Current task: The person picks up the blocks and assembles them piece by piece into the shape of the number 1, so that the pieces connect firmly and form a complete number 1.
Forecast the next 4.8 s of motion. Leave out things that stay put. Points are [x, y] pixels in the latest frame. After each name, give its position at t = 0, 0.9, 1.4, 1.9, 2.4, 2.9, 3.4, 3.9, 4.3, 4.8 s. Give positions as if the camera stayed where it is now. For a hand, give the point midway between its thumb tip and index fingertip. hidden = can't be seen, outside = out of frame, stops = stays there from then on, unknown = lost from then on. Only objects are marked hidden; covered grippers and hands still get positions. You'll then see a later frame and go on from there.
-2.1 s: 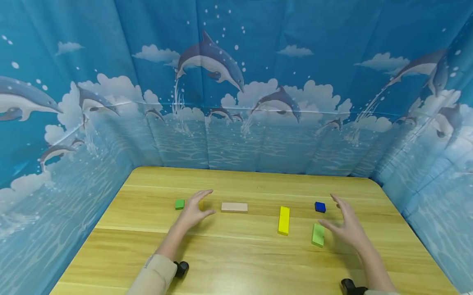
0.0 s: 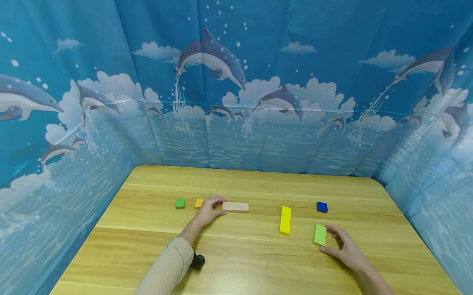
plain wooden rectangular block: [236, 206] [239, 209] [243, 221] [248, 244] [249, 253] stops
light green rectangular block: [320, 235] [320, 235] [320, 235] [320, 235] [320, 235] [320, 235] [320, 234] [313, 226] [297, 218] [269, 219]
left hand: [235, 206] [237, 209] [241, 222] [245, 244] [246, 253] [246, 255] unknown
right hand: [330, 237] [330, 237] [330, 236] [329, 236] [329, 236] [330, 236] [329, 236] [323, 226] [307, 219] [279, 220]

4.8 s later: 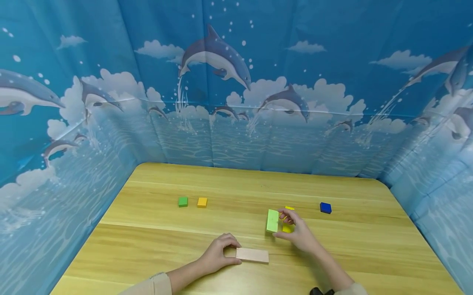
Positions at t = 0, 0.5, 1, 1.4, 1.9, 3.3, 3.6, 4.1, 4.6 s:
light green rectangular block: [273, 221] [259, 228] [253, 231] [253, 232] [254, 232] [253, 238] stops
right hand: [283, 222] [268, 228] [262, 232] [262, 232] [263, 230] [263, 233] [276, 215] [296, 214] [298, 220]

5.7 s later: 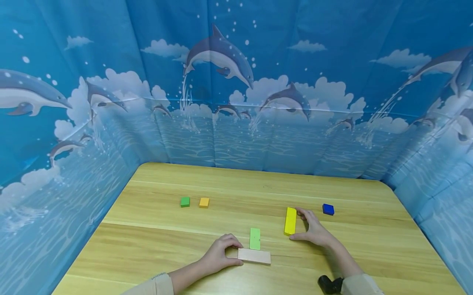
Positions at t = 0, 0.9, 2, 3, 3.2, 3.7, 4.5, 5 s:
long yellow block: hidden [281, 214] [258, 211] [256, 211] stops

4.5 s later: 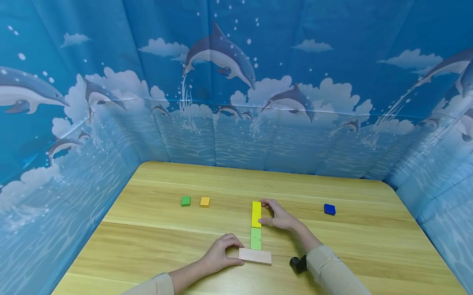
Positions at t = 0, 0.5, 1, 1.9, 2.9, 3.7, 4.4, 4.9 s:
right hand: [266, 210] [266, 211] [266, 212] [288, 195] [338, 202] [343, 212] stops

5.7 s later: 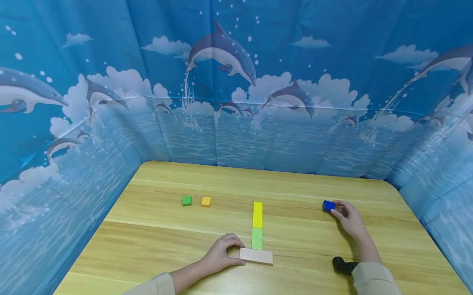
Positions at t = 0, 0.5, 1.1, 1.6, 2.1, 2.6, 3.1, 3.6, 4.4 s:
small blue square block: [329, 206] [315, 195] [290, 190] [274, 189] [265, 193] [261, 195] stops
right hand: [340, 205] [326, 195] [301, 189] [285, 189] [275, 192] [272, 194] stops

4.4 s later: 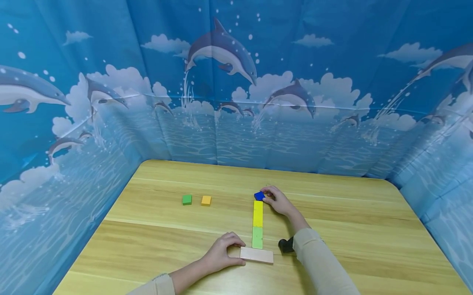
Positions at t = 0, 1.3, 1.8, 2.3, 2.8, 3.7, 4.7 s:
left hand: [254, 255] [217, 211] [200, 200] [195, 198] stops

